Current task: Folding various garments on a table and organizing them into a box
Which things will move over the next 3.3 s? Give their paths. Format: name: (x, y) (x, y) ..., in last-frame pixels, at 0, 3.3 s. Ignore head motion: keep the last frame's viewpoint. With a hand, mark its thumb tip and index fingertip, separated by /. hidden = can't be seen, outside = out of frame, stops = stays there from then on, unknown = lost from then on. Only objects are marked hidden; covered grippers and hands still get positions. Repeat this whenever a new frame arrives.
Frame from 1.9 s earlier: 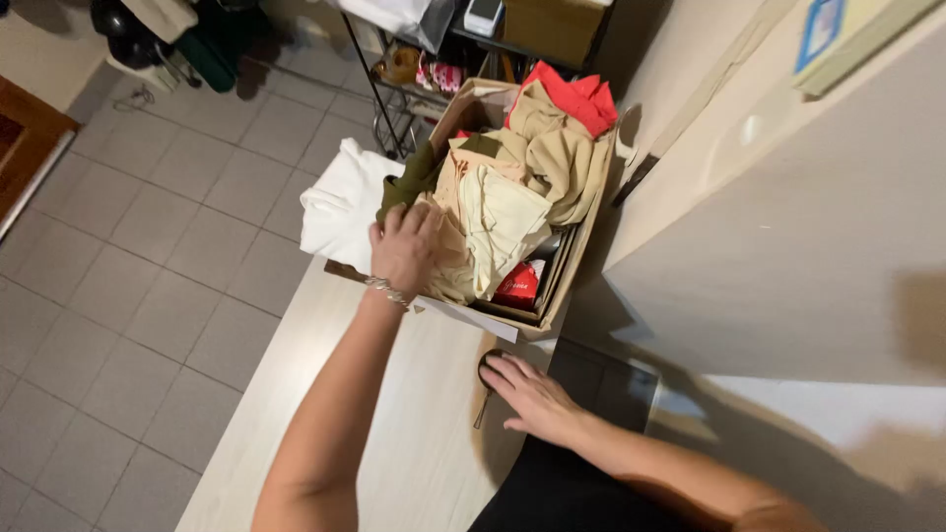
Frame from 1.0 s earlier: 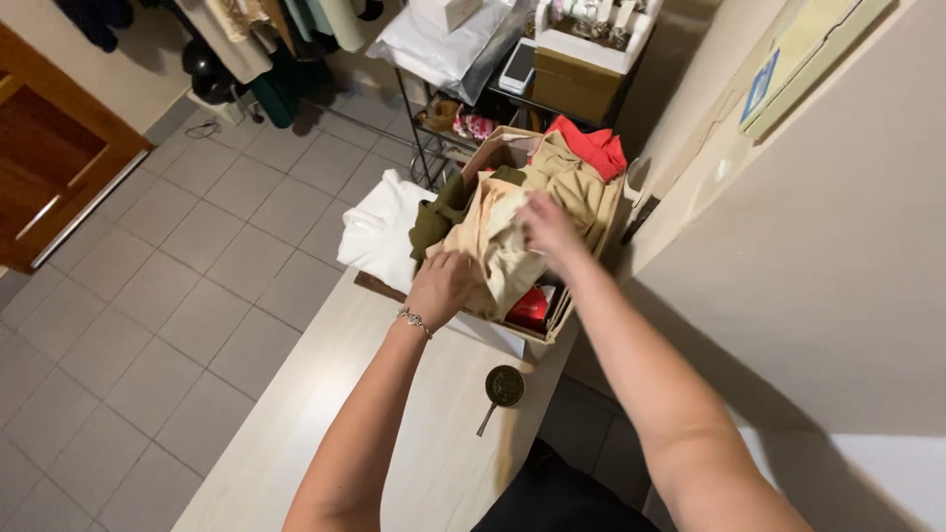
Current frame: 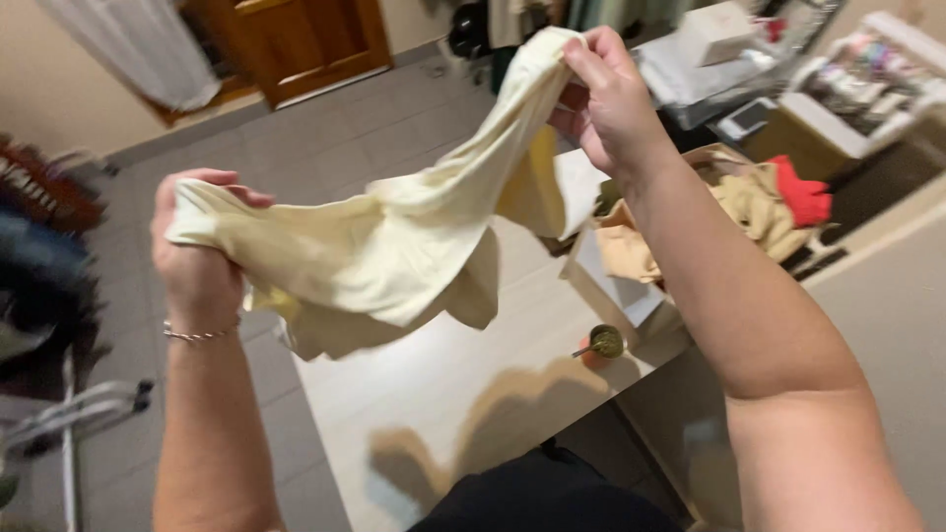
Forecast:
pale yellow long-sleeved shirt: (399, 251) (343, 240)
left hand: (213, 205)/(228, 181) (90, 277)/(89, 277)
right hand: (567, 39)/(576, 60) (487, 23)/(492, 9)

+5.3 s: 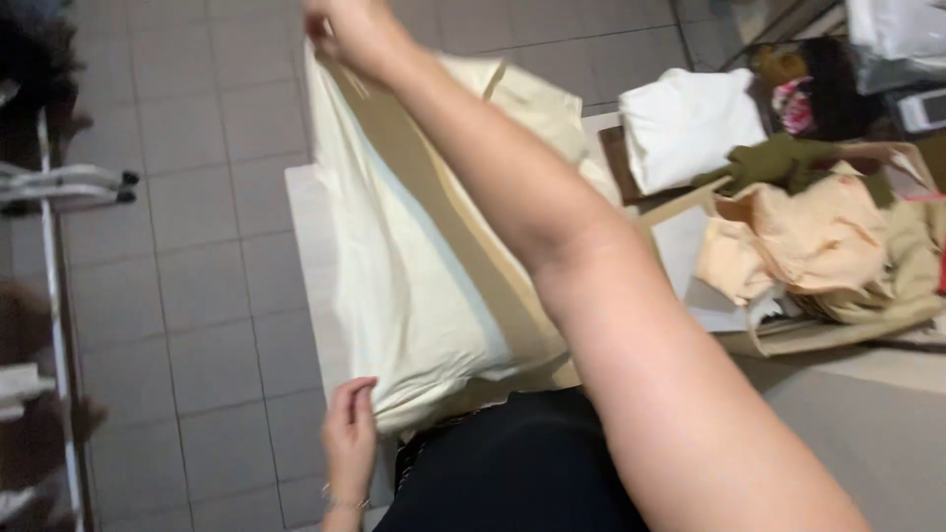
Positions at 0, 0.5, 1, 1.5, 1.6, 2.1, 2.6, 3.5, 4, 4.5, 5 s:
pale yellow long-sleeved shirt: (436, 266) (474, 255) (448, 268) (456, 273) (455, 276) (450, 275) (452, 272) (444, 246) (450, 224) stops
left hand: (365, 394)/(374, 383) (355, 383)/(356, 378) (331, 386)/(315, 376) (318, 390)/(311, 395) (313, 394)/(306, 402) (358, 381)/(339, 376) (375, 408)/(369, 410) (350, 342)/(348, 330) (332, 288)/(337, 284) (342, 341)/(322, 331) (326, 328)/(316, 325)
right hand: (324, 45)/(317, 38) (366, 263)/(352, 237) (564, 366)/(577, 366) (596, 355)/(609, 355) (604, 362)/(621, 367) (586, 334)/(596, 329) (600, 367)/(608, 369) (569, 269)/(581, 259) (579, 228)/(585, 224) (579, 265)/(592, 252) (575, 269)/(595, 262)

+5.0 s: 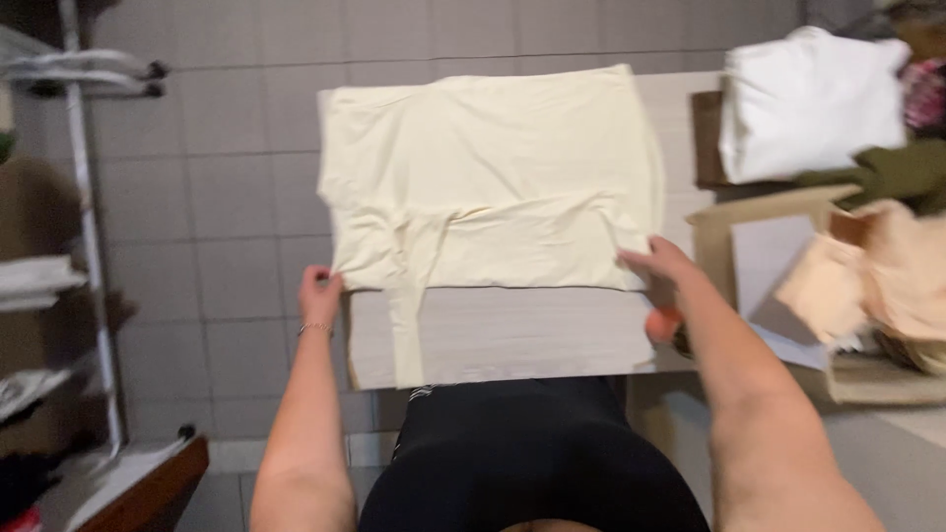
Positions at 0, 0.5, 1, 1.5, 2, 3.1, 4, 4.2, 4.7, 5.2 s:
pale yellow long-sleeved shirt: (491, 185) (485, 176) (492, 184) (483, 178) (485, 180) (488, 181) (476, 202) (471, 205) (462, 204) (471, 193)
left hand: (341, 276)/(330, 272) (321, 245)/(323, 247) (341, 267)/(335, 270) (367, 251)/(366, 239) (419, 241)/(427, 215) (421, 231)/(419, 213) (403, 337)/(405, 333) (334, 296)/(323, 287) (341, 283)/(336, 279) (402, 231)/(410, 224)
right hand: (615, 257)/(638, 250) (655, 197)/(672, 188) (649, 258)/(658, 248) (640, 217)/(646, 199) (637, 176)/(632, 164) (618, 182)/(620, 178) (407, 376)/(416, 354) (411, 284)/(412, 268) (393, 41)/(391, 17) (420, 65)/(410, 11)

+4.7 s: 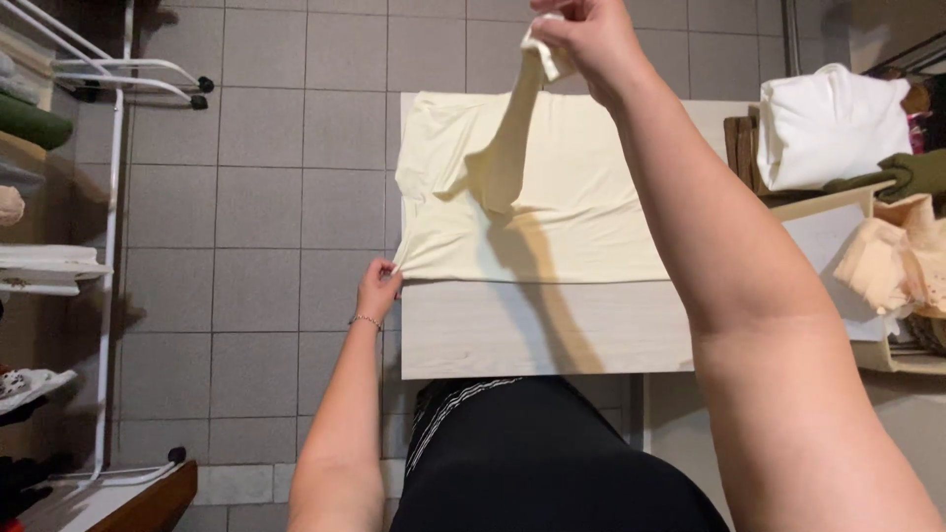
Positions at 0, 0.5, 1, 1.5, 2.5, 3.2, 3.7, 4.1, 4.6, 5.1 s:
pale yellow long-sleeved shirt: (547, 189) (562, 176) (555, 177) (553, 182) (555, 188) (550, 179) (547, 181) stops
left hand: (402, 273)/(397, 269) (474, 221)/(479, 216) (462, 198)/(471, 210) (458, 218)/(451, 224) (431, 267)/(416, 267) (414, 261)/(405, 241) (397, 258)/(391, 259) (400, 254)/(382, 240) (428, 121)/(417, 103) (440, 74)/(413, 91)
right hand: (534, 28)/(535, 8) (563, 44)/outside (672, 191)/(674, 180) (688, 209)/(700, 192) (707, 255)/(696, 235) (505, 190)/(509, 183) (508, 180)/(514, 177) (506, 196)/(506, 193) (655, 95)/(658, 91) (653, 93)/(655, 89)

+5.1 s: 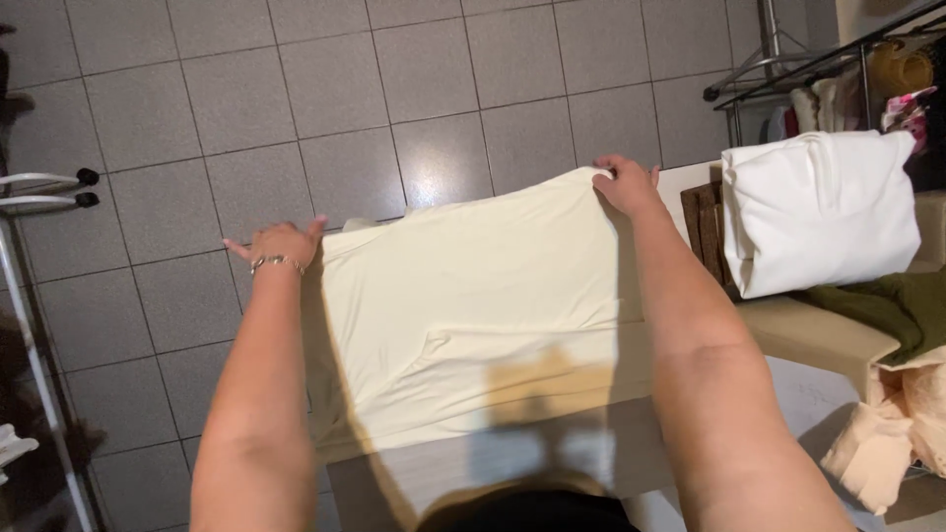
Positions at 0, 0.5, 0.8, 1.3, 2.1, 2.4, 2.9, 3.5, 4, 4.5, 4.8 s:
pale yellow long-sleeved shirt: (473, 310) (491, 312) (501, 340) (487, 374) (491, 358) (487, 355) (473, 359) (471, 394) (460, 423) (473, 411) (482, 402)
left hand: (315, 218)/(291, 234) (335, 202)/(334, 197) (302, 285)/(305, 273) (308, 394)/(303, 385) (334, 232)/(306, 226) (307, 226)/(299, 224) (312, 247)/(309, 241) (370, 459)/(376, 449) (353, 489)/(353, 435) (363, 443)/(369, 444) (366, 445)/(379, 436)
right hand: (594, 176)/(597, 163) (619, 186)/(620, 179) (674, 258)/(655, 248) (656, 347)/(648, 342) (627, 372)/(628, 357) (624, 375)/(625, 356) (484, 370)/(477, 347) (449, 458)/(429, 437) outside outside outside

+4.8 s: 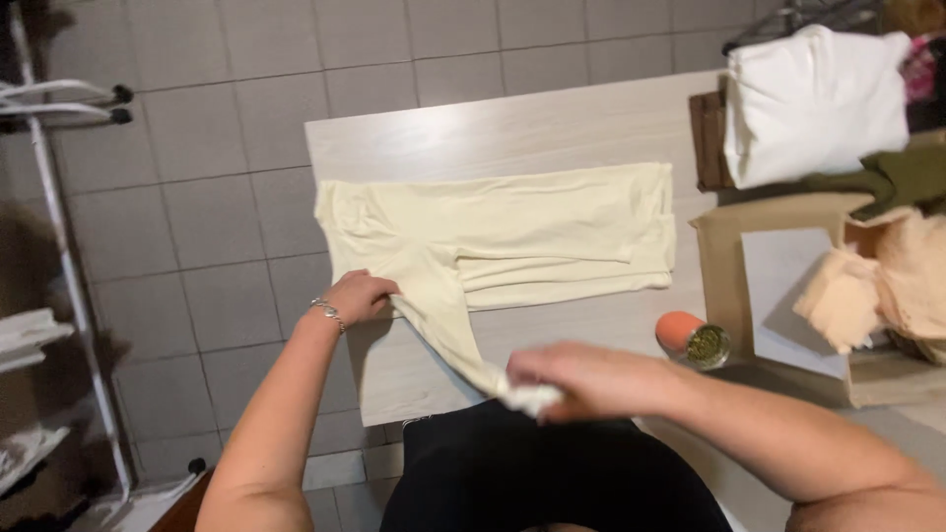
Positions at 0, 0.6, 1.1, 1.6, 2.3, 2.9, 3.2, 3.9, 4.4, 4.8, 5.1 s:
pale yellow long-sleeved shirt: (495, 241) (493, 243) (490, 244) (491, 242) (496, 235) (484, 244) (474, 244) (477, 238) (491, 234) stops
left hand: (386, 302)/(396, 298) (400, 241)/(399, 238) (374, 256)/(371, 244) (358, 250)/(359, 243) (349, 309)/(331, 307) (349, 328)/(346, 320) (335, 338)/(330, 321) (336, 310)/(329, 309) (334, 319)/(323, 311) (441, 281)/(446, 253) (526, 276)/(530, 238)
right hand: (540, 419)/(517, 384) (642, 235)/(643, 229) (615, 230)/(616, 205) (663, 257)/(661, 247) (417, 208)/(415, 201) (320, 192)/(327, 190) (317, 185)/(331, 185) (405, 323)/(406, 303) (471, 326)/(472, 306) (577, 223)/(597, 205) (631, 218)/(678, 215)

